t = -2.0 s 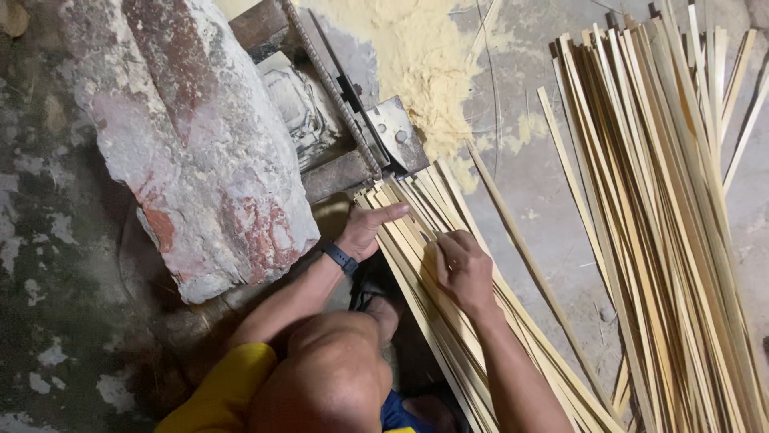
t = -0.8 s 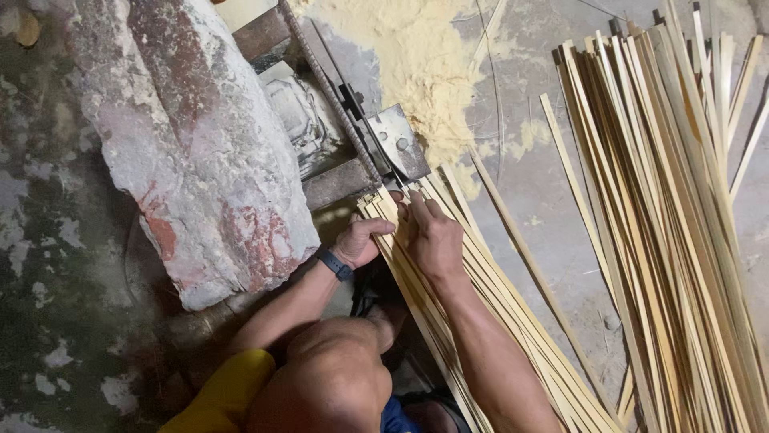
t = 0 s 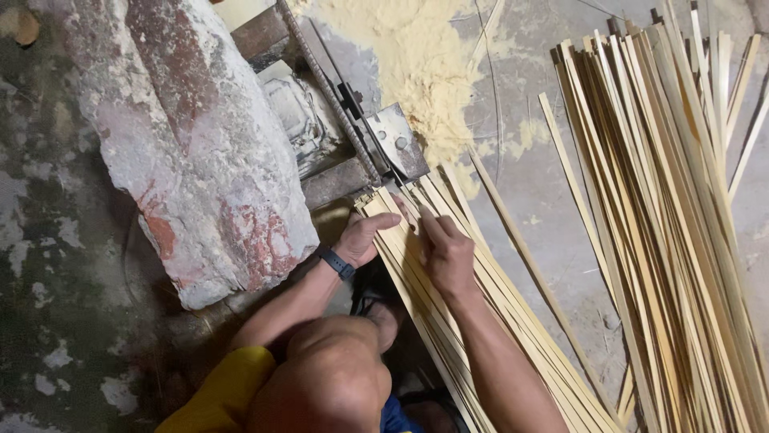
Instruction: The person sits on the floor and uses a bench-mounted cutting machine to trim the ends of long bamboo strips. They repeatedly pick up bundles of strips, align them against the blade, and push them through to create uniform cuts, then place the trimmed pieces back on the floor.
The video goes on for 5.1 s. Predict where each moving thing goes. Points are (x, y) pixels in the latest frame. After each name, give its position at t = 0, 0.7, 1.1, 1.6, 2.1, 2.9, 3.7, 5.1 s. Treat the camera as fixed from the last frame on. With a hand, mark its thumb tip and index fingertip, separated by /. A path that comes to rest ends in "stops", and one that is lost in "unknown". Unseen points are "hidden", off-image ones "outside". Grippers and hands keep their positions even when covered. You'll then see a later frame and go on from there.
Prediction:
right hand: (426, 236)/(423, 208) (430, 241)/(426, 226) (418, 228)/(415, 206) (421, 234)/(420, 220) (432, 244)/(433, 229) (423, 237)/(422, 221) (424, 234)/(423, 226) (418, 246)/(418, 221)

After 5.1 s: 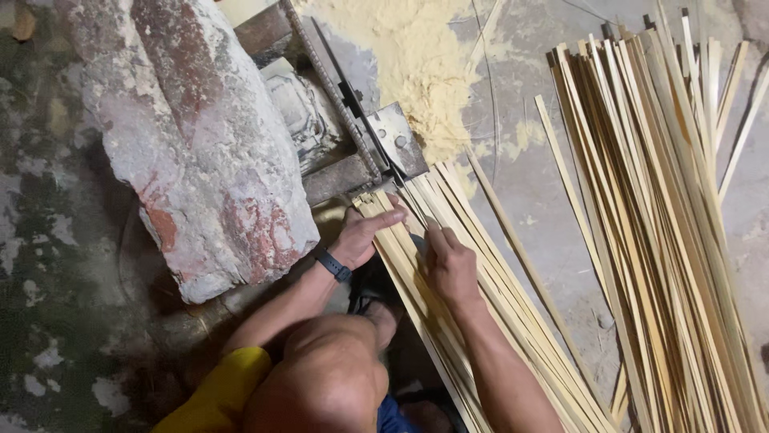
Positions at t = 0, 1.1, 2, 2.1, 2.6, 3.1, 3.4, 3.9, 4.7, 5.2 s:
left hand: (398, 218)/(396, 203) (391, 225)/(406, 205) (389, 213)/(391, 217) (386, 231)/(393, 213) (395, 220)/(399, 200) (395, 225)/(398, 211) (395, 219)/(398, 206) (396, 221)/(396, 209) (393, 224)/(400, 207) (395, 217)/(398, 212)
right hand: (425, 245)/(426, 220) (431, 261)/(429, 259) (438, 241)/(435, 221) (426, 237)/(427, 214) (442, 249)/(442, 233) (414, 219)/(413, 200) (440, 249)/(438, 232) (412, 224)/(410, 209) (437, 243)/(437, 227) (415, 220)/(415, 206)

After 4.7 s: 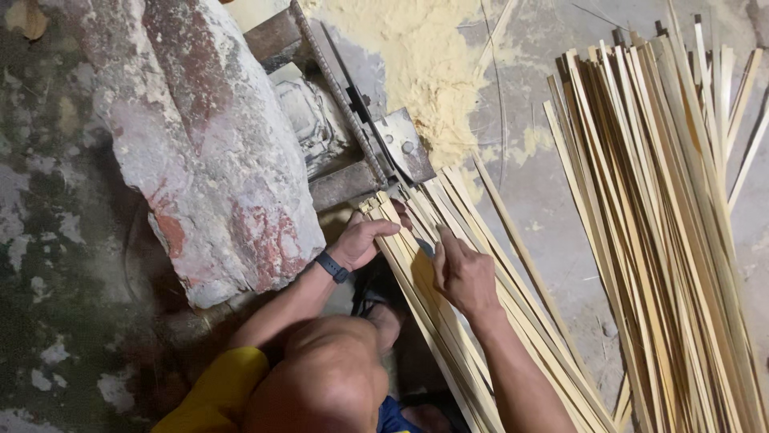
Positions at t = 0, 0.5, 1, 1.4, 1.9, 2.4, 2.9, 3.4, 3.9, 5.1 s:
left hand: (395, 223)/(402, 207) (397, 217)/(400, 212) (397, 220)/(404, 205) (399, 217)/(394, 212) (399, 218)/(405, 208) (405, 216)/(412, 216) (410, 227)/(410, 211) (414, 222)/(412, 212) (404, 216)/(408, 208) (404, 210)/(405, 223)
right hand: (439, 244)/(439, 227) (417, 220)/(417, 206) (436, 236)/(430, 223) (429, 234)/(425, 209) (429, 237)/(427, 213) (454, 265)/(456, 246) (430, 233)/(430, 225) (450, 268)/(453, 254) (417, 230)/(429, 205) (433, 264)/(447, 232)

